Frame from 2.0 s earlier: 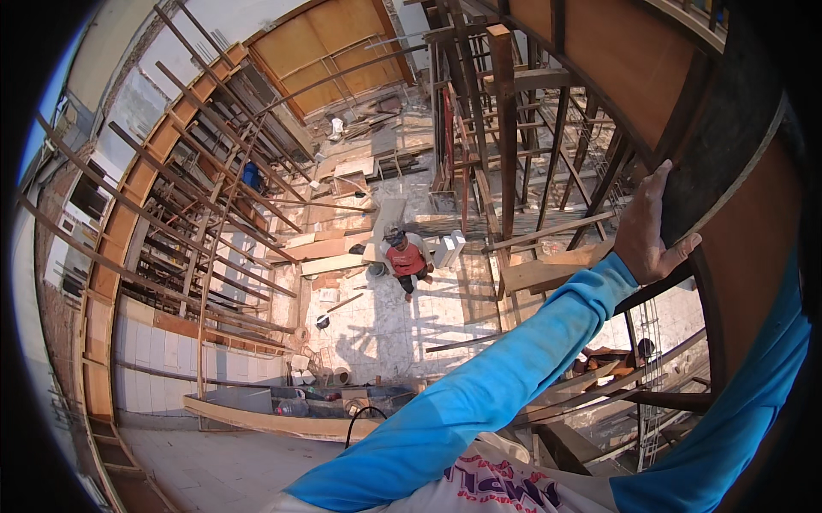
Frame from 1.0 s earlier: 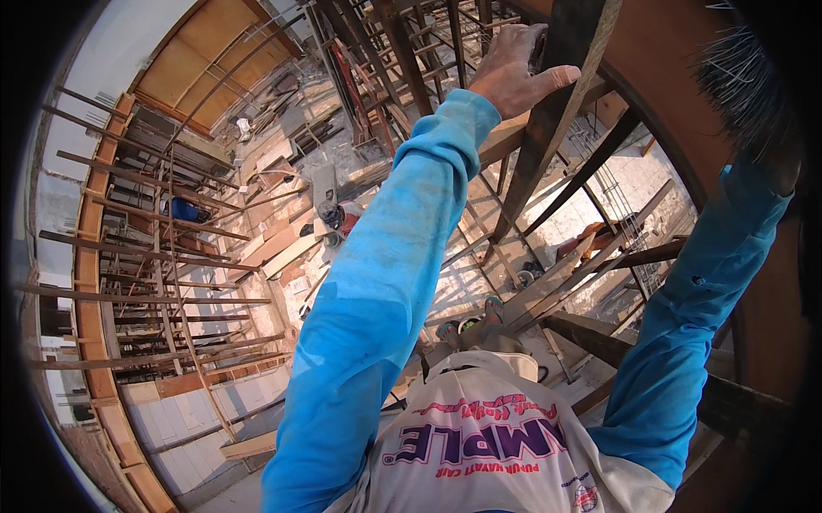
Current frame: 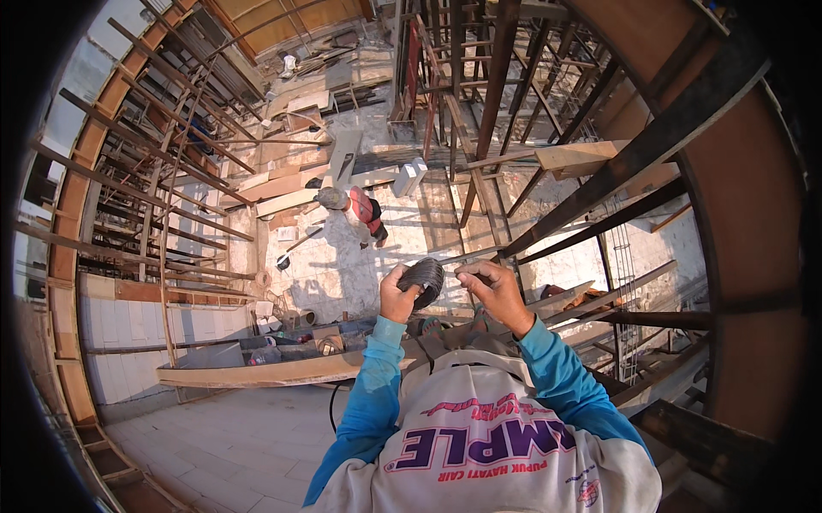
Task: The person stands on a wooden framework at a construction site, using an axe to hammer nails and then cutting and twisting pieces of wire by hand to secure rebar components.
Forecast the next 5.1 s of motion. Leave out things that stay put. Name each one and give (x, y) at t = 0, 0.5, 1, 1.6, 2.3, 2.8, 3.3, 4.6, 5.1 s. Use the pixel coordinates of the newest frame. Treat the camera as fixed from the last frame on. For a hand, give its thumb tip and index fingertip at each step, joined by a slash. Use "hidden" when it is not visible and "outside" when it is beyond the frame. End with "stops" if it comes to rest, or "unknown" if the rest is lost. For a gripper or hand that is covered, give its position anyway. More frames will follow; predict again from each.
bundle of dark tie wire: (421, 281) (447, 297) (450, 305) (449, 316) (446, 316) (435, 298) (436, 250) (622, 220) (595, 260)
left hand: (419, 285)/(421, 272) (440, 299)/(450, 284) (448, 306)/(455, 295) (451, 314)/(457, 303) (447, 317)/(455, 305) (431, 293)/(436, 285) (435, 232)/(432, 227) (629, 254)/(623, 188) (585, 291)/(602, 225)
right hand: (462, 281)/(460, 272) (472, 282)/(468, 282) (485, 282)/(483, 281) (486, 297)/(480, 297) (483, 297)/(483, 288) (799, 246)/(802, 242) (594, 249)/(601, 222) (630, 280)/(632, 255) (635, 224)/(629, 229)

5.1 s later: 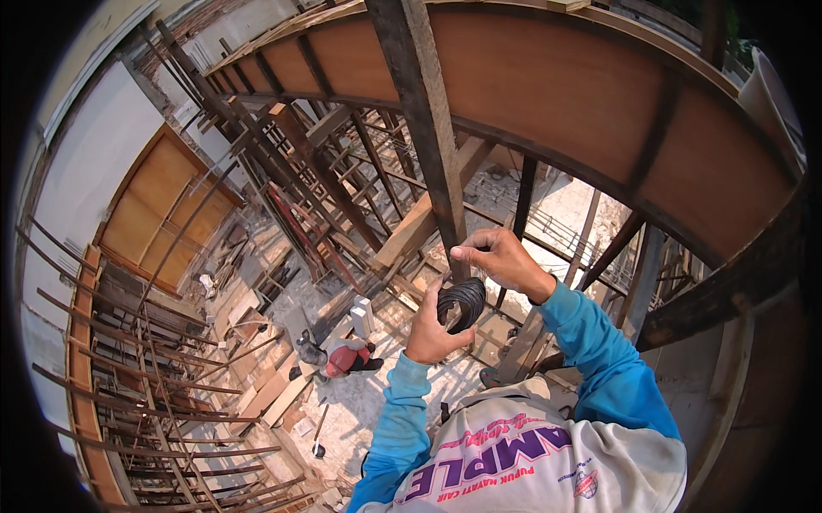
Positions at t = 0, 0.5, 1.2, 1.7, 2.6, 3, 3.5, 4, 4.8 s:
bundle of dark tie wire: (462, 303) (402, 362) (396, 236) (369, 280) (593, 3) (611, 31) (620, 31) (620, 31) hidden
thin length of tie wire strands: hidden (540, 199) (602, 221) (605, 188) (605, 118) (597, 117) (601, 121) (456, 321) (335, 496)
left hand: (477, 328)/(446, 274) (418, 358)/(388, 333) (414, 234)/(368, 204) (328, 231)/(312, 221) (563, 153)/(468, 66) (433, 292)/(407, 263) (418, 363)/(404, 350) (449, 344)/(468, 337) (354, 488)/(359, 480)
right hand: (458, 255)/(465, 258) (555, 187)/(545, 200) (636, 217)/(624, 208) (525, 277)/(526, 251) (602, 31)/(595, 41) (618, 33)/(614, 38) (683, 76)/(657, 78) (464, 296)/(462, 296) (411, 456)/(409, 454)

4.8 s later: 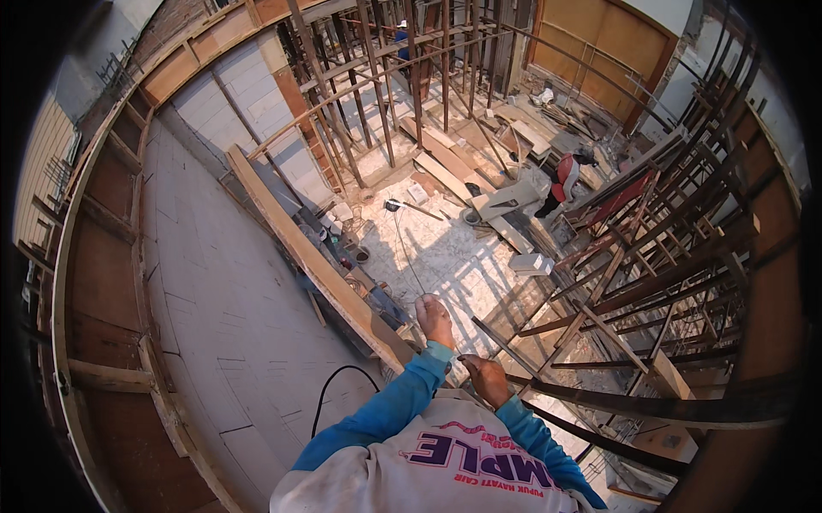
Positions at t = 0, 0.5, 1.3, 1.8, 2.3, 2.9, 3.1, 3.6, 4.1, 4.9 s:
thin length of tie wire strands: (414, 269) (407, 296) (338, 321) (248, 374) (246, 424) (264, 442) (276, 459) (312, 481) (304, 484) (320, 478)
left hand: (427, 295)/(436, 300) (411, 331)/(423, 337) (341, 332)/(350, 330) (251, 385)/(261, 379) (254, 427)/(259, 421) (274, 445)/(277, 439) (287, 460)/(290, 455) (327, 488)/(326, 477) (318, 494)/(313, 483) (329, 478)/(333, 469)
right hand: (467, 363)/(465, 358) (449, 342)/(441, 331) (334, 304)/(330, 288) (244, 362)/(241, 359) (232, 414)/(231, 416) (249, 435)/(253, 438) (262, 451)/(264, 451) (295, 482)/(297, 478) (291, 476)/(295, 474) (304, 477)/(309, 474)

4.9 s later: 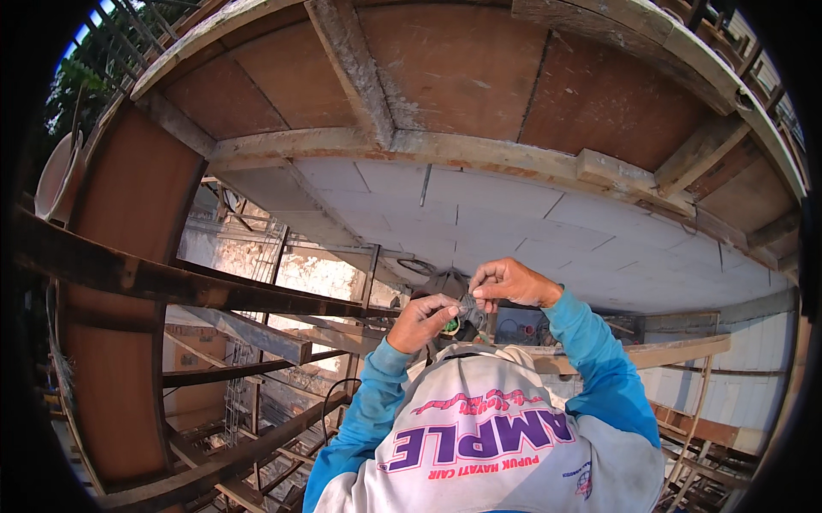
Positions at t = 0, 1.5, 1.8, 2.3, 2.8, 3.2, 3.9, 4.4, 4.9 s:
thin length of tie wire strands: (465, 300) (447, 311) (443, 310) (446, 309) (440, 317) (429, 310) (415, 254) (420, 216) (424, 199)
left hand: (457, 310)/(461, 315) (435, 314)/(440, 308) (430, 315)/(438, 311) (437, 317)/(438, 309) (437, 322)/(433, 319) (428, 314)/(430, 317) (413, 291)/(425, 291) (425, 243)/(431, 236) (430, 250)/(436, 242)
right hand: (480, 291)/(477, 295) (459, 306)/(462, 311) (456, 311)/(453, 301) (455, 312)/(469, 314) (443, 308)/(453, 321) (432, 299)/(438, 307) (417, 201)/(409, 212) (406, 183)/(408, 176) (414, 151)/(412, 148)

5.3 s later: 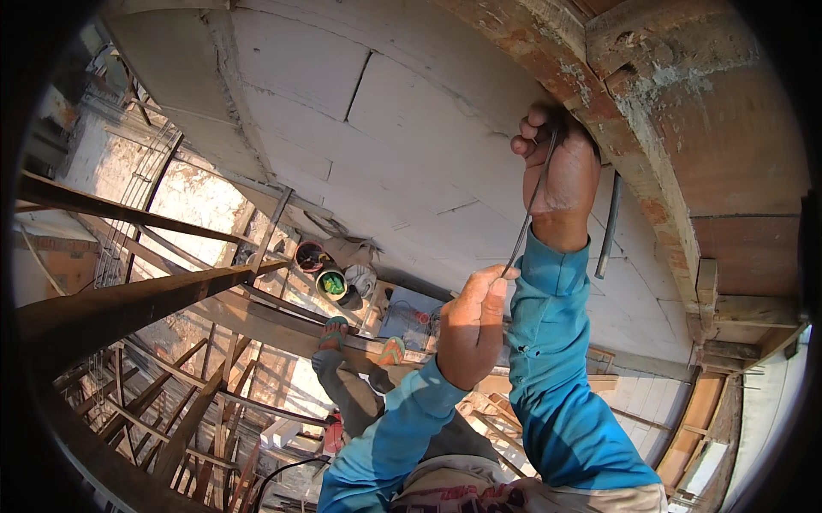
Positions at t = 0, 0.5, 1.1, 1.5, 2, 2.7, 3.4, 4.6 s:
thin length of tie wire strands: (533, 205) (470, 297) (506, 251) (495, 218) (474, 287) (485, 297) (490, 255) (481, 220)
left hand: (499, 283)/(511, 270) (514, 133)/(522, 149) (503, 140)/(518, 155) (505, 154)/(509, 171) (499, 148)/(499, 154) (495, 182)/(496, 147) (505, 155)/(493, 120) (493, 108)/(495, 114)
right hand: (572, 101)/(546, 85) (476, 367)/(447, 373) (507, 332)/(473, 319) (506, 265)/(474, 258) (500, 350)/(480, 342) (496, 357)/(477, 349) (508, 314)/(486, 308) (490, 299)/(463, 294)

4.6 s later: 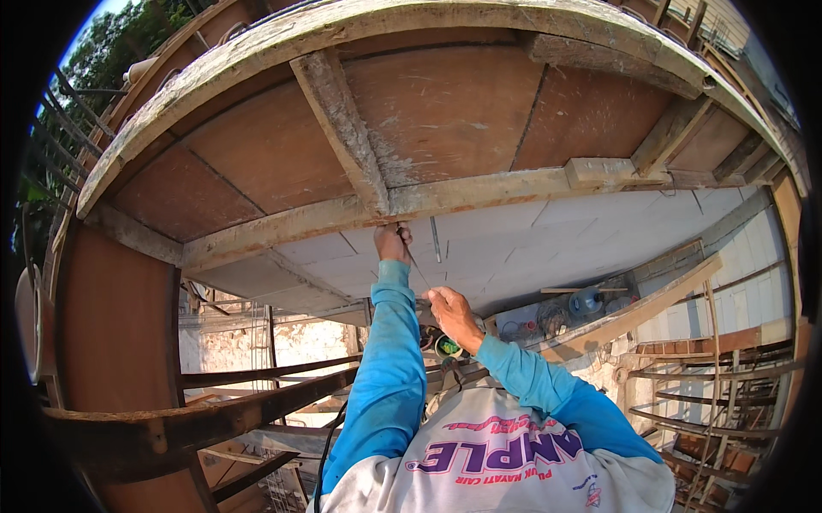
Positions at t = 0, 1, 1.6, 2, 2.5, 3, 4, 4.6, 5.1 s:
thin length of tie wire strands: (416, 264) (404, 204) (405, 203) (402, 203) (411, 198) (419, 189) (403, 220) (409, 214) (409, 216)
left hand: (394, 215)/(397, 216) (409, 231)/(413, 232) unknown
right hand: (432, 292)/(427, 296) (419, 184)/(422, 178) (422, 184)/(422, 180) (422, 178)/(424, 174) (417, 175)/(423, 169) (423, 169)/(433, 160) (425, 204)/(422, 188) (425, 196)/(426, 188) (425, 197)/(425, 187)

